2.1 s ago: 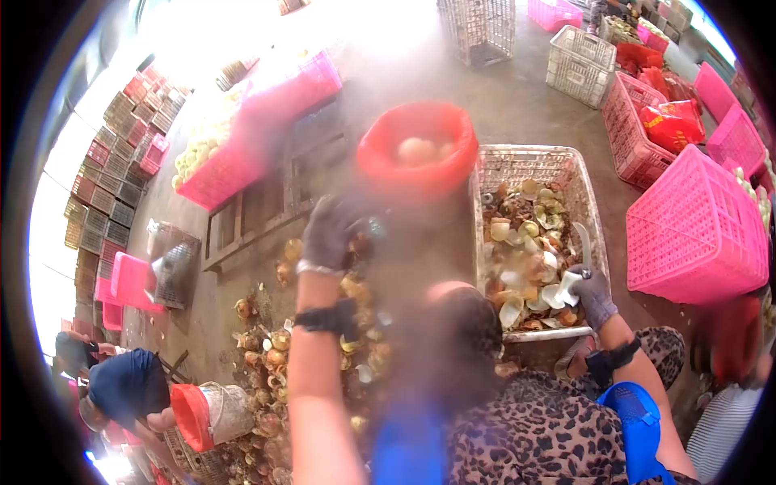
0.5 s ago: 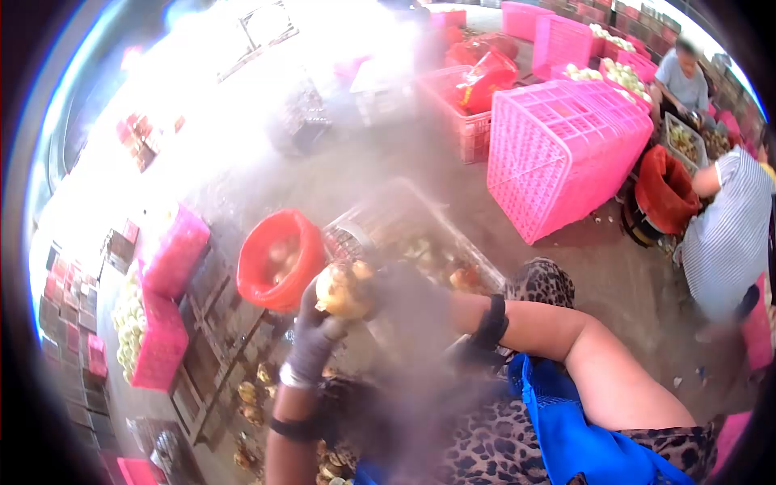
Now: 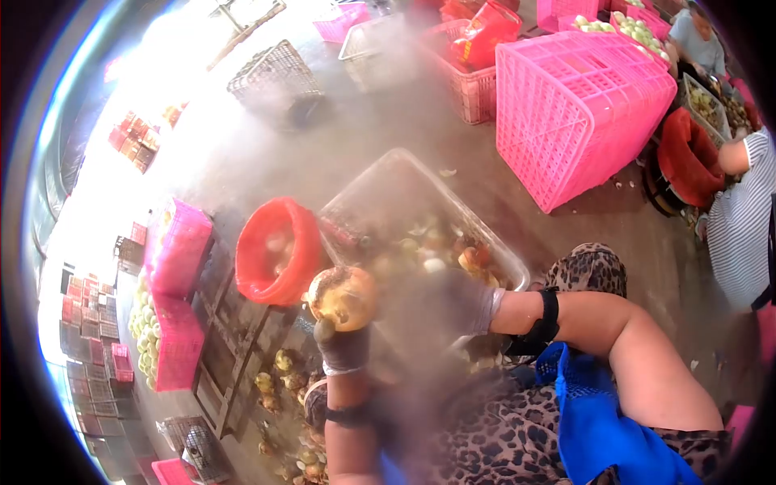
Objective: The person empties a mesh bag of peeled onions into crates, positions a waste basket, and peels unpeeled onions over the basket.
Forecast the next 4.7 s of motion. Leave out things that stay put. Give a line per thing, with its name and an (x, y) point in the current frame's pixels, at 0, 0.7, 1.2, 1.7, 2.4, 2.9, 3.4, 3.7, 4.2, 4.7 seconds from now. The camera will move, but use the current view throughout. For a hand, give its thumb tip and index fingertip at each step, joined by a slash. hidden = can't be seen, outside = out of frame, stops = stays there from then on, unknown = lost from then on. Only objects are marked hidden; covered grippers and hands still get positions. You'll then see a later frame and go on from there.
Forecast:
curved peeling knife: hidden hidden (381, 303) hidden hidden hidden (394, 294) (401, 295) hidden hidden
large yellow onion: (342, 298) (353, 313) (353, 318) (355, 314) (394, 302) (377, 308) (391, 300) (389, 306) (349, 292) (355, 281)
left hand: (322, 319)/(334, 274) (305, 317)/(355, 295) (318, 330)/(350, 297) (313, 324)/(350, 290) (391, 318)/(397, 283) (329, 317)/(364, 274) (383, 311)/(392, 276) (386, 323)/(383, 279) (342, 311)/(346, 273) (349, 297)/(348, 264)
right hand: (402, 307)/(408, 297) (409, 304)/(408, 298) (414, 300)/(409, 297) (401, 330)/(391, 322) (398, 281)/(400, 281) (413, 279)/(406, 265) (424, 296)/(406, 266) (429, 288)/(410, 263) (405, 322)/(391, 302) (394, 314)/(396, 302)

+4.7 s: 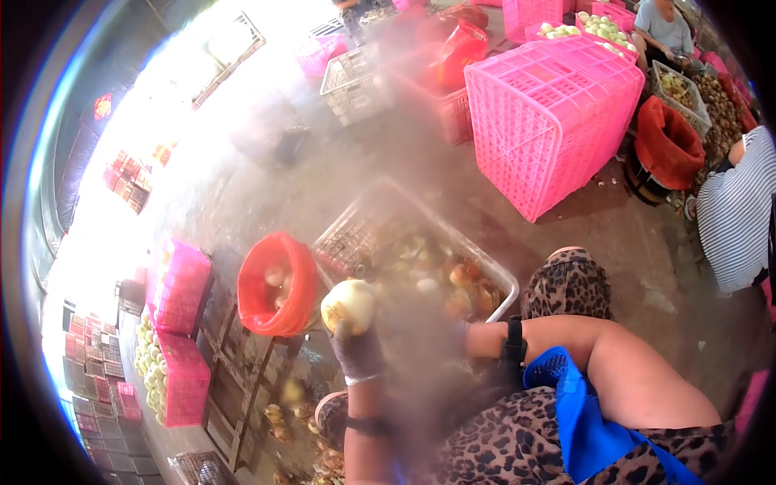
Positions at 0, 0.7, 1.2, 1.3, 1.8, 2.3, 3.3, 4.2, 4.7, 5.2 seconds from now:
curved peeling knife: hidden hidden hidden hidden hidden (446, 174) (417, 283) hidden hidden hidden
large yellow onion: (348, 307) (382, 312) (353, 328) (363, 326) (382, 310) (339, 321) hidden hidden hidden hidden
small yellow onion: hidden hidden hidden hidden hidden hidden (332, 405) (353, 323) (344, 323) (351, 333)
left hand: (343, 321)/(341, 292) (360, 319)/(375, 292) (323, 343)/(349, 304) (336, 342)/(357, 300) (379, 323)/(375, 292) (301, 331)/(333, 303) (340, 407)/(327, 405) (365, 342)/(347, 296) (338, 341)/(338, 302) (333, 346)/(341, 312)
right hand: (387, 334)/(388, 323) (403, 301)/(405, 299) (406, 295)/(399, 286) (394, 310)/(392, 300) (402, 309)/(396, 297) (445, 219)/(453, 230) (432, 302)/(438, 300) (390, 324)/(379, 308) (408, 337)/(405, 332) (412, 331)/(409, 333)

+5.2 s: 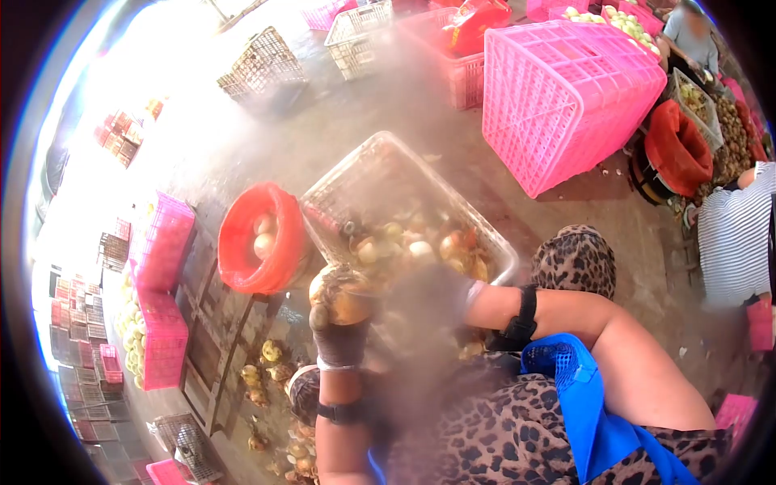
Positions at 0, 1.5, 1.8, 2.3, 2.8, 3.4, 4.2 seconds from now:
small yellow onion: (341, 293) (388, 289) (369, 300) (376, 279) (381, 288) (350, 276) (348, 269)
left hand: (320, 308)/(331, 269) (352, 301)/(384, 281) (363, 319)/(372, 276) (382, 294)/(377, 256) (388, 311)/(376, 264) (376, 301)/(330, 256) (335, 283)/(340, 255)
right hand: (406, 296)/(404, 298) (401, 280)/(398, 269) (425, 242)/(426, 237) (406, 291)/(392, 251) (417, 273)/(395, 243) (415, 296)/(407, 281) (401, 277)/(397, 261)

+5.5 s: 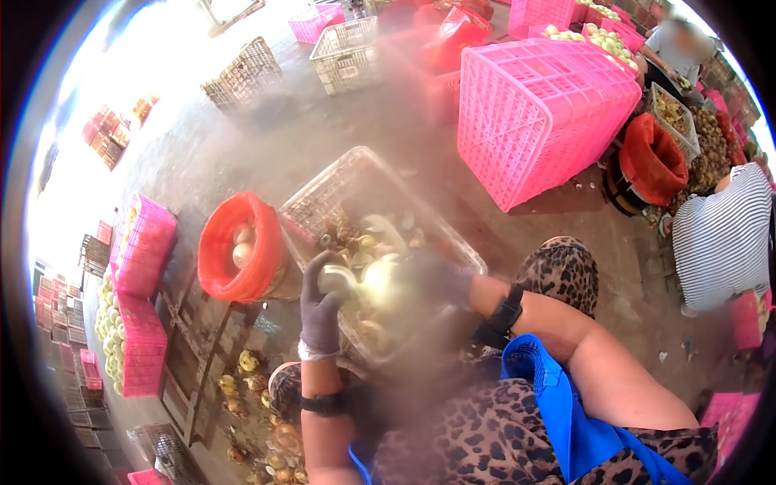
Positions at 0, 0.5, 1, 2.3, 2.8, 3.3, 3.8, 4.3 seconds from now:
curved peeling knife: (388, 233) (370, 261) hidden (402, 249) (363, 260) hidden hidden hidden
small yellow onion: (382, 280) (397, 296) (387, 278) hidden hidden hidden hidden hidden
orange-brown onion: hidden hidden hidden (295, 367) (298, 351) (276, 336) (293, 309) (301, 299)
left hand: (341, 296)/(332, 256) (385, 316)/(382, 278) (387, 304)/(370, 253) (265, 356)/(258, 351) (308, 351)/(301, 342) (305, 313)/(282, 278) (312, 328)/(308, 272) (323, 321)/(295, 273)
right hand: (395, 271)/(391, 271) (400, 295)/(395, 282) (397, 286)/(384, 260) (399, 278)/(402, 254) (368, 291)/(373, 282) (353, 259)/(341, 267) (369, 309)/(370, 298) (380, 304)/(377, 302)

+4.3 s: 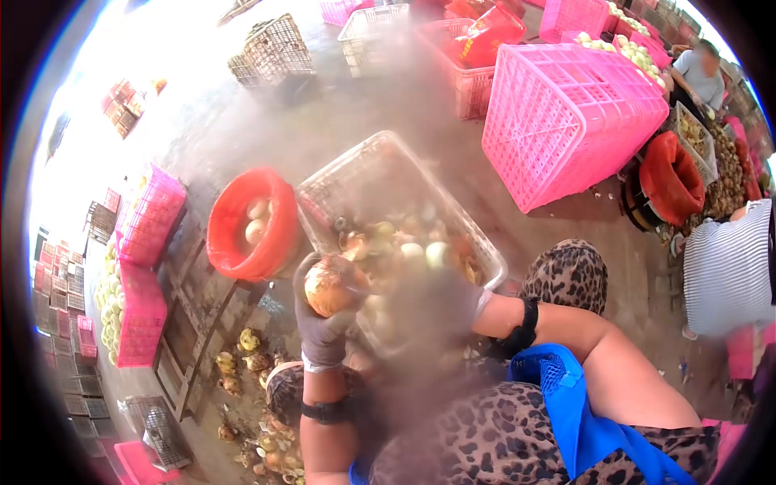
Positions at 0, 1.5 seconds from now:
orange-brown onion: (331, 286) (395, 286)
left hand: (350, 311)/(320, 256) (389, 304)/(380, 270)
right hand: (404, 296)/(402, 293) (398, 254)/(396, 241)

